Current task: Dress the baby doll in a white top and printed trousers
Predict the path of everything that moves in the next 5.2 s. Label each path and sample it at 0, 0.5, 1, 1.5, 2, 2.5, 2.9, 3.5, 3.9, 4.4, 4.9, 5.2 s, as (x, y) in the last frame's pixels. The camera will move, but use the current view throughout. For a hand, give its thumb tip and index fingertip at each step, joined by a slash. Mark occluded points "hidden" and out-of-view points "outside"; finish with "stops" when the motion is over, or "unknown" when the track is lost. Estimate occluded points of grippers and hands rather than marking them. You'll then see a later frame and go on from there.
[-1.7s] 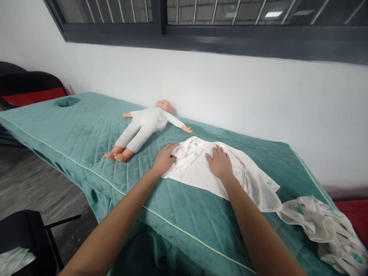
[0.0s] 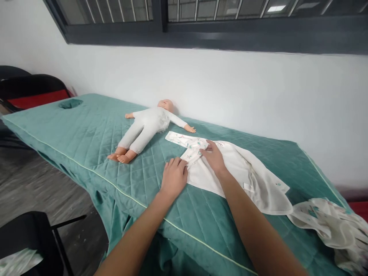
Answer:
white baby top: (223, 170) (229, 170) (231, 170) (230, 171) (227, 171) (228, 173) (234, 174) (221, 170) stops
left hand: (185, 167)/(187, 166) (198, 172)/(201, 169) (191, 177)/(199, 169) (177, 167)/(177, 161) (194, 174)/(200, 167) (197, 174)/(201, 171) (197, 175)/(201, 172) stops
right hand: (202, 149)/(206, 140) (213, 148)/(213, 142) (211, 151)/(213, 148) (203, 152)/(201, 143) (212, 155)/(211, 146) (258, 161)/(258, 166) (260, 170)/(250, 167) (271, 174)/(275, 174) (286, 169)/(292, 169) (287, 171)/(290, 170) (289, 170)/(291, 168) (287, 172)/(295, 163)

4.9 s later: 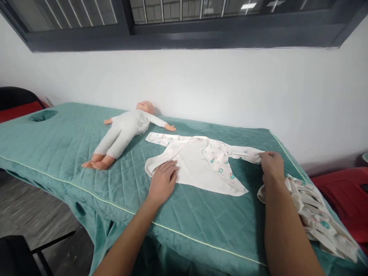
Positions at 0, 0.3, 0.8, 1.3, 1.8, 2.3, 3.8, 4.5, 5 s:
baby doll: (128, 124) (128, 124) (128, 124) (128, 124) (128, 124) (128, 124) (128, 124) (129, 123) (170, 128)
left hand: (175, 172)/(180, 169) (175, 172)/(180, 169) (175, 172)/(180, 170) (179, 172)/(183, 169) (223, 168)/(224, 155) (221, 160)/(226, 152) (175, 155)/(178, 147) (116, 119)/(121, 123) (154, 120)/(167, 125)
right hand: (259, 154)/(261, 152) (257, 156)/(264, 146) (250, 151)/(252, 143) (224, 155)/(226, 149) (228, 148)/(226, 147) (221, 152)/(221, 155) (192, 142)/(193, 140) unknown

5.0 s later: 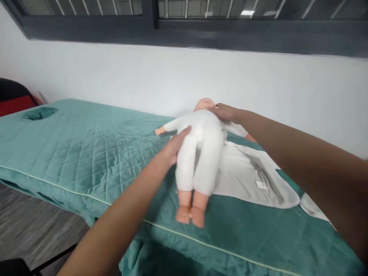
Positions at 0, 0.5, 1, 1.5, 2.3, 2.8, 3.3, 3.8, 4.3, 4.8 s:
baby doll: (201, 134) (239, 159) (236, 161) (247, 162) (250, 160) (245, 164) (239, 160) (232, 161) (229, 161) (227, 162)
white baby top: (241, 172) (241, 172) (204, 176) (210, 174) (212, 176) (209, 172) (205, 169) (207, 150) (219, 151) (219, 159)
left hand: (192, 128)/(199, 132) (231, 151)/(227, 153) (205, 153)/(203, 153) (194, 145)/(197, 147) (210, 147)/(207, 150) (205, 155)/(195, 152) (214, 145)/(206, 143) (229, 138)/(231, 141) (259, 164)/(260, 159) (250, 188)/(241, 189)
right hand: (205, 108)/(212, 110) (243, 130)/(246, 129) (205, 145)/(201, 139) (210, 147)/(212, 145) (212, 143)/(214, 138) (271, 151)/(270, 151) (270, 150)/(262, 148) (256, 153)/(250, 146) (254, 154)/(248, 146) (252, 154)/(246, 147)

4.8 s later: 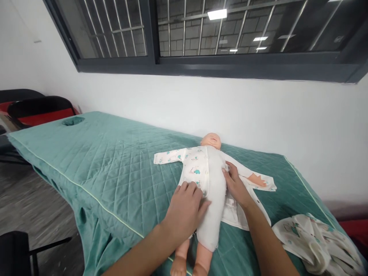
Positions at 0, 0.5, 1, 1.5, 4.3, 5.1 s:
left hand: (207, 198)/(201, 198) (211, 146)/(207, 149) (212, 146)/(214, 147) (246, 172)/(251, 173) unknown
right hand: (223, 168)/(225, 161) (223, 168)/(224, 161) (223, 168)/(223, 160) (222, 174)/(217, 160) (222, 184)/(218, 163) (218, 188)/(212, 169)

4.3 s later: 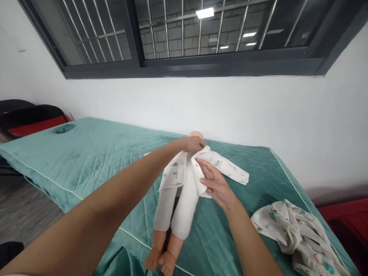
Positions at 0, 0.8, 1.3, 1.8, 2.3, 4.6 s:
white baby top: (187, 169) (187, 169) (186, 167) (186, 167) (186, 167) (197, 162)
right hand: (200, 178)/(198, 159) (196, 181)/(192, 164) (211, 167)/(210, 163) (204, 197)/(205, 188) (203, 196)/(203, 196) (230, 155)/(225, 154)

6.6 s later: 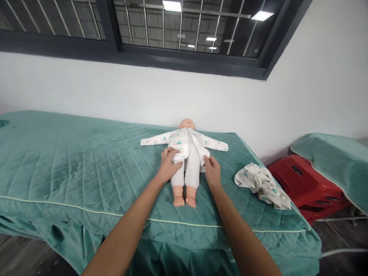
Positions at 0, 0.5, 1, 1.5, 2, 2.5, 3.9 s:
white baby top: (186, 143) (178, 146) (165, 151) stops
printed baby trousers: (262, 184) (262, 184) (263, 196) (217, 180) (167, 189) (193, 203) (187, 203)
right hand: (206, 156)/(207, 164) (239, 182)/(239, 176) (265, 192)/(269, 195) (244, 117)/(229, 114) (261, 224)/(245, 205) (192, 133)/(207, 154) (199, 151)/(188, 158)

